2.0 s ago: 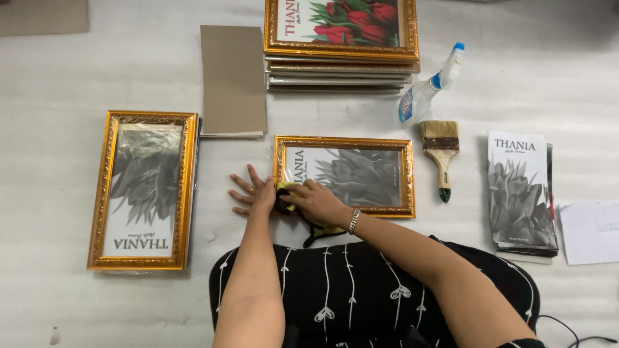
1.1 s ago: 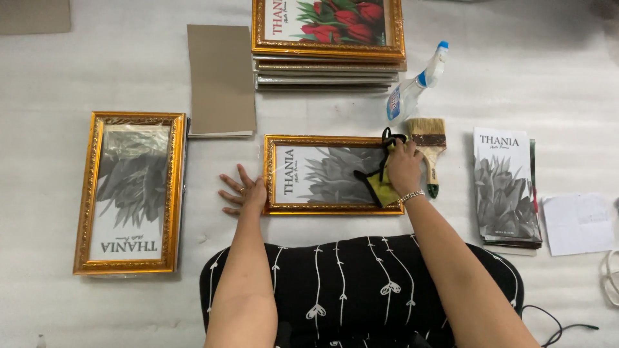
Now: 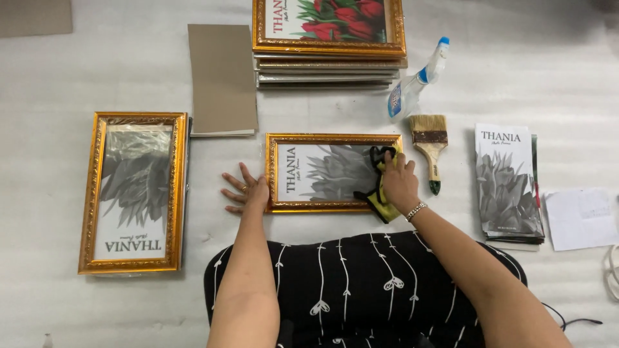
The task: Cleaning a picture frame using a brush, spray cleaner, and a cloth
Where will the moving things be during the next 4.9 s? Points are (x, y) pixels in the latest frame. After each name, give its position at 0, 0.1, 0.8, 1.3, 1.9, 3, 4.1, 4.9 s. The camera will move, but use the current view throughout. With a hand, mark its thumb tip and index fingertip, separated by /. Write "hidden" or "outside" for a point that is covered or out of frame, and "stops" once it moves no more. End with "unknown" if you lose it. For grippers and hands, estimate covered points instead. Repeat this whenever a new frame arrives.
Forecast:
yellow cloth with black trim: (383, 189) (362, 190) (347, 195) (322, 195) (382, 199) (290, 197) (278, 157) (301, 156)
left hand: (260, 176)/(238, 165) (259, 176)/(238, 166) (259, 177)/(237, 166) (258, 177)/(237, 166) (258, 176)/(236, 165) (308, 203)/(292, 175) (295, 158)/(300, 148) (311, 156)/(321, 142)
right hand: (388, 173)/(389, 153) (368, 175)/(368, 158) (351, 183)/(341, 168) (322, 183)/(317, 167) (375, 193)/(367, 189) (358, 217)/(358, 204) (374, 175)/(389, 159) (373, 175)/(387, 160)

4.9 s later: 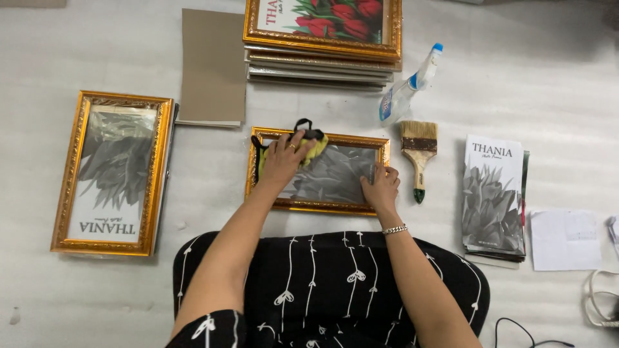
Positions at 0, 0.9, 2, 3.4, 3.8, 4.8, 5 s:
yellow cloth with black trim: (290, 153) (312, 154) (337, 183) (352, 157) (335, 157) (356, 181) (323, 179)
left hand: (300, 153)/(311, 141) (323, 156)/(337, 135) (359, 201)/(367, 181) (380, 155)/(384, 145) (357, 156)/(364, 143) (382, 181)/(385, 162) (344, 179)/(351, 166)
right hand: (362, 178)/(377, 164) (363, 178)/(378, 164) (389, 163)/(392, 159) (416, 157)/(417, 156) (409, 156)/(409, 155) (405, 155)/(404, 153) (404, 156)/(404, 153)

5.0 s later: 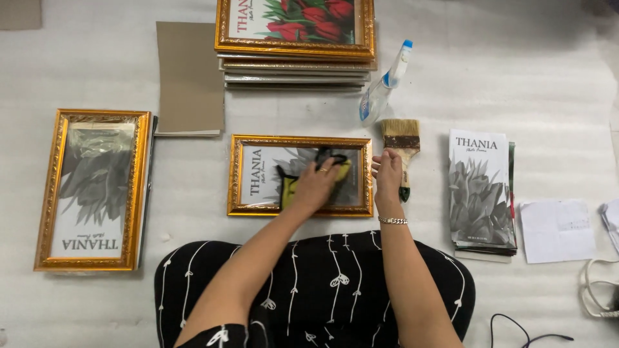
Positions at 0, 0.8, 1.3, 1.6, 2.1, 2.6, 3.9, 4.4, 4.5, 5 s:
yellow cloth with black trim: (309, 181) (333, 195) (232, 190) (279, 199) (320, 196) (230, 200) (320, 203) (313, 163) (307, 184) (285, 152)
left hand: (331, 180)/(337, 166) (359, 193)/(366, 176) (250, 196)/(255, 173) (303, 201)/(309, 188) (334, 206)/(346, 196) (248, 210)/(263, 201) (342, 218)/(350, 205) (334, 169)/(342, 158) (330, 197)/(337, 182) (306, 153)/(311, 139)
right hand: (387, 152)/(388, 150) (383, 152)/(382, 149) (375, 153)/(373, 150) (375, 153)/(374, 148) (375, 152)/(374, 148) (371, 155)/(369, 150) (380, 151)/(374, 148) (377, 152)/(370, 150) (377, 153)/(369, 150) (372, 156)/(364, 155)

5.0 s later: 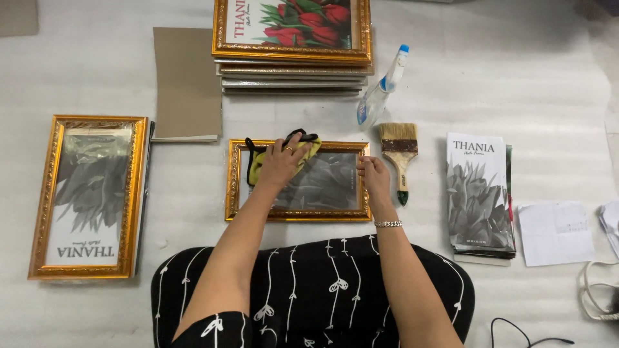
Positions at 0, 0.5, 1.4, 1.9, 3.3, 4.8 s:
yellow cloth with black trim: (280, 158) (252, 201) (230, 183) (229, 188) (194, 199) (194, 199)
gold picture frame with grey tulip print: (299, 180) (300, 182) (301, 181) (302, 182) (311, 183) (324, 161)
left hand: (302, 158)/(307, 144) (272, 209)/(277, 194) (254, 184)/(253, 169) (251, 189)/(253, 171) (252, 181)/(236, 167) (221, 160)/(229, 160)
right hand: (367, 160)/(360, 159) (361, 164)/(356, 162) (357, 165)/(352, 165) (359, 167)/(354, 166) (375, 173)/(380, 172) (422, 152)/(402, 153)

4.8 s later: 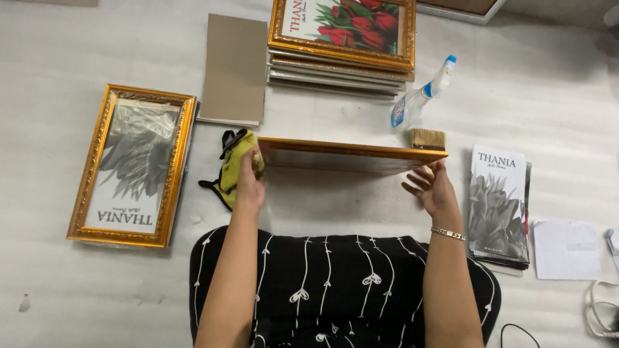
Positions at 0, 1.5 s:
gold picture frame with grey tulip print: (350, 157) (168, 175)
left hand: (252, 145)/(258, 146) (157, 245)/(136, 256)
right hand: (444, 158)/(423, 158) (225, 101)/(231, 90)

